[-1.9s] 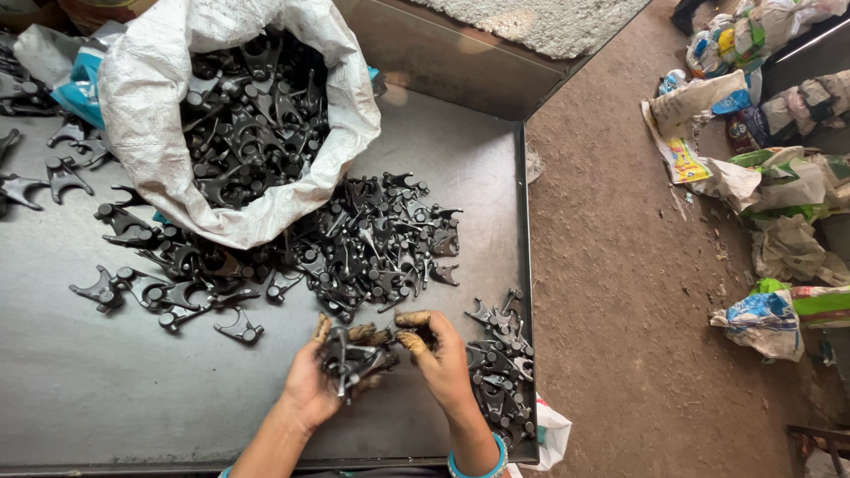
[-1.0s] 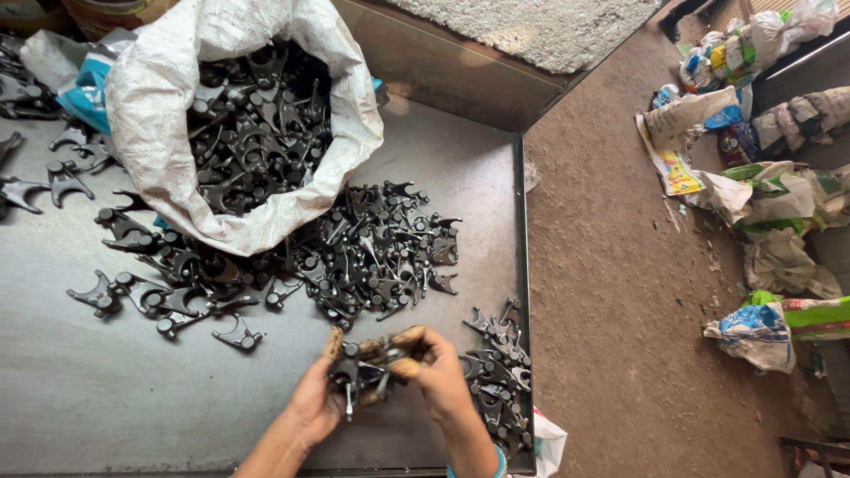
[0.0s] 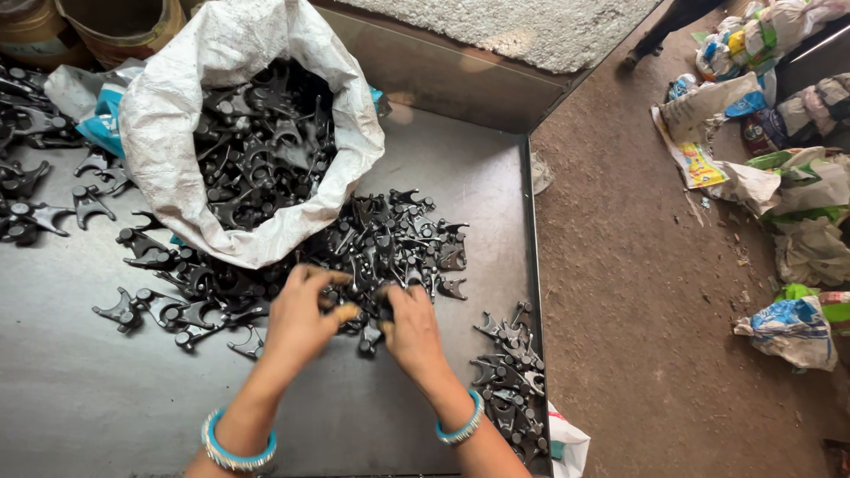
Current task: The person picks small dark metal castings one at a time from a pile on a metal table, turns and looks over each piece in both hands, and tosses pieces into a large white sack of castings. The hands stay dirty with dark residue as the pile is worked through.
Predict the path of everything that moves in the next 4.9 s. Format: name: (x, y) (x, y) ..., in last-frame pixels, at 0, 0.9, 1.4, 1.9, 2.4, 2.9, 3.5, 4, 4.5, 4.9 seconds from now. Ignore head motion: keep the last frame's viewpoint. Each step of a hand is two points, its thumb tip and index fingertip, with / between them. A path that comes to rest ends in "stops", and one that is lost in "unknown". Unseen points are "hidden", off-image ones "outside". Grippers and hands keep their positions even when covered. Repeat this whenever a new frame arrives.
dark forked metal casting: hidden (418, 345) (436, 341) (427, 359) (424, 362) hidden hidden hidden hidden hidden
bunch of dark metal castings: hidden hidden hidden (330, 383) (354, 389) (334, 384) (372, 380) (363, 385) (353, 391) (367, 386)
left hand: (357, 314)/(344, 278) (372, 367)/(362, 330) (367, 346)/(363, 334) (332, 357)/(348, 357) (357, 355)/(378, 362) (345, 368)/(352, 352) (386, 363)/(392, 352) (362, 355)/(380, 353) (347, 364)/(362, 359) (369, 360)/(384, 357)
right hand: (384, 325)/(382, 297) (430, 360)/(443, 343) (456, 348)/(447, 337) (432, 366)/(433, 345) (443, 352)/(433, 343) (402, 361)/(403, 332) (465, 346)/(449, 330) (399, 344)/(398, 315) (458, 338)/(461, 323) (458, 353)/(460, 334)

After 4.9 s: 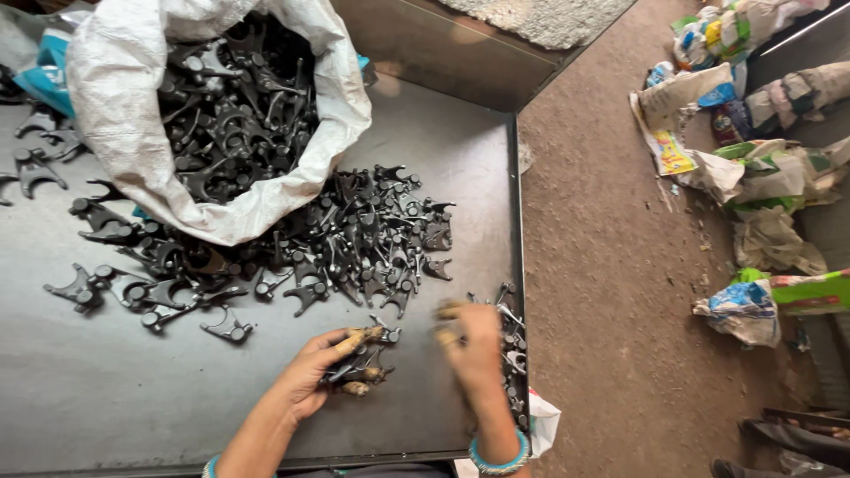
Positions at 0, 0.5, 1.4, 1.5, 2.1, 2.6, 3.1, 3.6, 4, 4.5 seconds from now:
bunch of dark metal castings: (348, 366) (337, 363) (311, 347) (319, 352) (354, 333) hidden hidden hidden hidden hidden
dark forked metal casting: hidden hidden (384, 348) (402, 343) hidden hidden hidden hidden hidden hidden
dark forked metal casting: hidden hidden hidden hidden hidden (385, 341) (402, 325) hidden hidden hidden
bunch of dark metal castings: hidden hidden hidden hidden hidden hidden hidden (329, 341) (351, 353) (310, 304)
left hand: (351, 340)/(366, 337) (330, 337)/(347, 330) (294, 323)/(312, 311) (307, 329)/(325, 319) (357, 312)/(366, 302) (282, 177)/(297, 161) (361, 338)/(364, 325) (325, 317)/(329, 313) (360, 330)/(367, 321) (332, 290)/(310, 256)
right hand: (441, 333)/(444, 315) (435, 324)/(423, 322) (384, 351)/(393, 342) (420, 341)/(413, 335) (416, 303)/(414, 279) (398, 354)/(393, 327) (416, 336)/(413, 327) (391, 308)/(412, 294) (420, 318)/(413, 304) (361, 297)/(371, 261)

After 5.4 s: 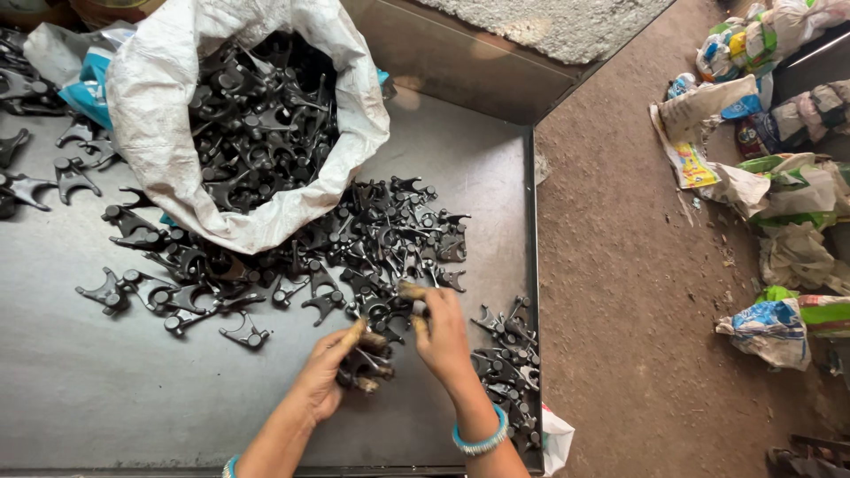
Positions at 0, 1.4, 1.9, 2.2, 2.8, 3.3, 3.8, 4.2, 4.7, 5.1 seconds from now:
bunch of dark metal castings: (363, 362) (314, 349) (355, 376) (356, 375) (328, 367) (337, 369) (371, 390) (334, 278) hidden hidden
dark forked metal casting: hidden hidden hidden hidden (396, 328) (396, 328) (396, 328) (388, 327) (415, 329) (408, 354)
left hand: (357, 332)/(375, 338) (309, 311)/(330, 301) (353, 338)/(371, 336) (339, 343)/(361, 340) (313, 340)/(334, 333) (325, 340)/(346, 331) (363, 361)/(378, 356) (314, 245)/(330, 239) (369, 328)/(367, 305) (373, 354)/(385, 352)
right hand: (421, 320)/(415, 297) (374, 351)/(395, 320) (426, 354)/(428, 333) (402, 338)/(411, 319) (452, 353)/(464, 340) (411, 368)/(418, 344) (397, 375)/(403, 357) (390, 345)/(392, 319) (428, 337)/(424, 315) (426, 351)/(422, 335)

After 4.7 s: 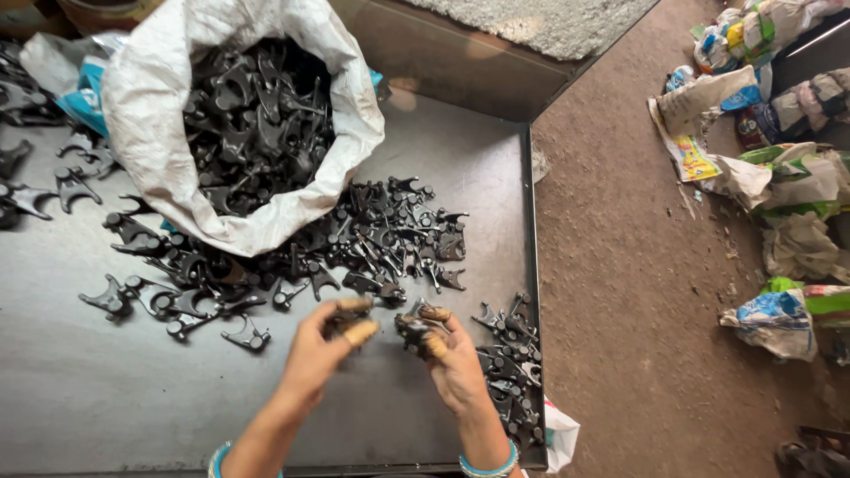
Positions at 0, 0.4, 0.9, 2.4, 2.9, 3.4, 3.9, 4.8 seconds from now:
dark forked metal casting: (416, 328) (410, 353) hidden hidden hidden hidden hidden hidden
bunch of dark metal castings: hidden hidden (344, 344) (359, 360) (366, 355) (346, 255) hidden hidden
left hand: (370, 328)/(368, 305) (376, 354)/(387, 352) (354, 327)/(345, 295) (338, 330)/(362, 338) (344, 333)/(370, 336) (332, 222)/(344, 216) (365, 368)/(344, 341) (358, 313)/(356, 298)
right hand: (430, 336)/(425, 314) (428, 349)/(423, 334) (405, 338)/(417, 325) (416, 347)/(428, 324) (450, 328)/(438, 330) (438, 328)/(441, 314) (389, 365)/(391, 341) (372, 313)/(387, 270)

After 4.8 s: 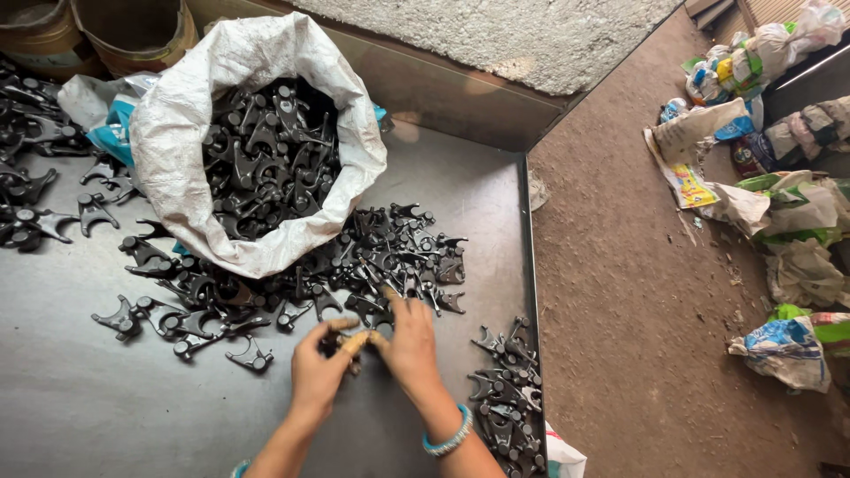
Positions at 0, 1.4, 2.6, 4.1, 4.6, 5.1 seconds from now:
bunch of dark metal castings: (337, 347) (332, 360) (367, 373) (382, 403) (255, 163) hidden
left hand: (359, 336)/(358, 322) (322, 337)/(330, 328) (381, 365)/(377, 333) (373, 378)/(391, 375) (205, 211)/(280, 176) (353, 354)/(358, 341)
right hand: (373, 337)/(388, 294) (378, 336)/(389, 306) (425, 377)/(436, 350) (423, 357)/(428, 343) (411, 372)/(428, 350) (436, 348)/(431, 345)

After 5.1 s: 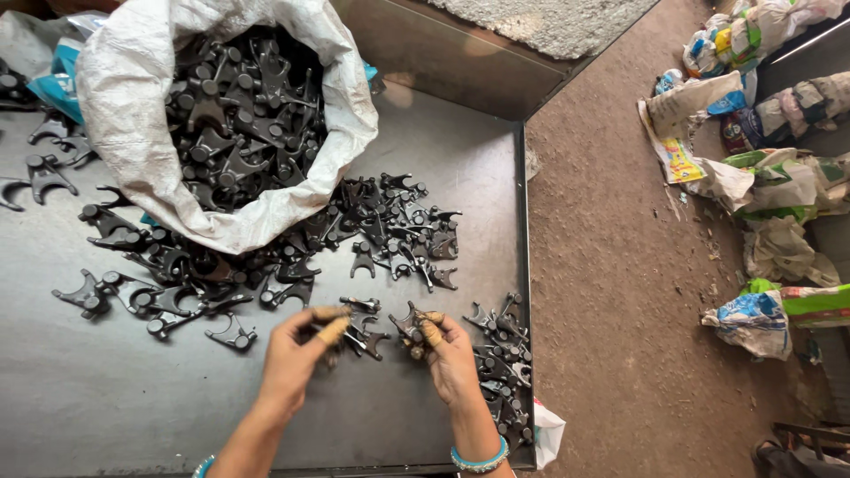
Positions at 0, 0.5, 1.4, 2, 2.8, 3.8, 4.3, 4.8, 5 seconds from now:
bunch of dark metal castings: hidden (333, 363) (359, 365) (347, 373) (329, 352) (361, 364) (330, 355) (371, 358) (367, 313)
dark forked metal casting: hidden hidden hidden (376, 342) (376, 342) (409, 331) hidden hidden hidden
dark forked metal casting: hidden hidden (368, 315) (368, 315) (368, 315) (368, 315) (380, 328) (401, 331) hidden
left hand: (342, 328)/(346, 315) (336, 340)/(341, 336) (349, 331)/(363, 332) (351, 341)/(357, 337) (322, 326)/(336, 318) (366, 336)/(375, 323) (316, 323)/(339, 318) (361, 331)/(375, 325) (358, 281)/(377, 278)
right hand: (425, 323)/(421, 320) (375, 321)/(363, 287) (407, 354)/(410, 326) (416, 360)/(430, 330) (401, 336)/(407, 315) (410, 343)/(422, 317) (381, 336)/(379, 308) (386, 337)/(392, 319) (442, 291)/(445, 265)

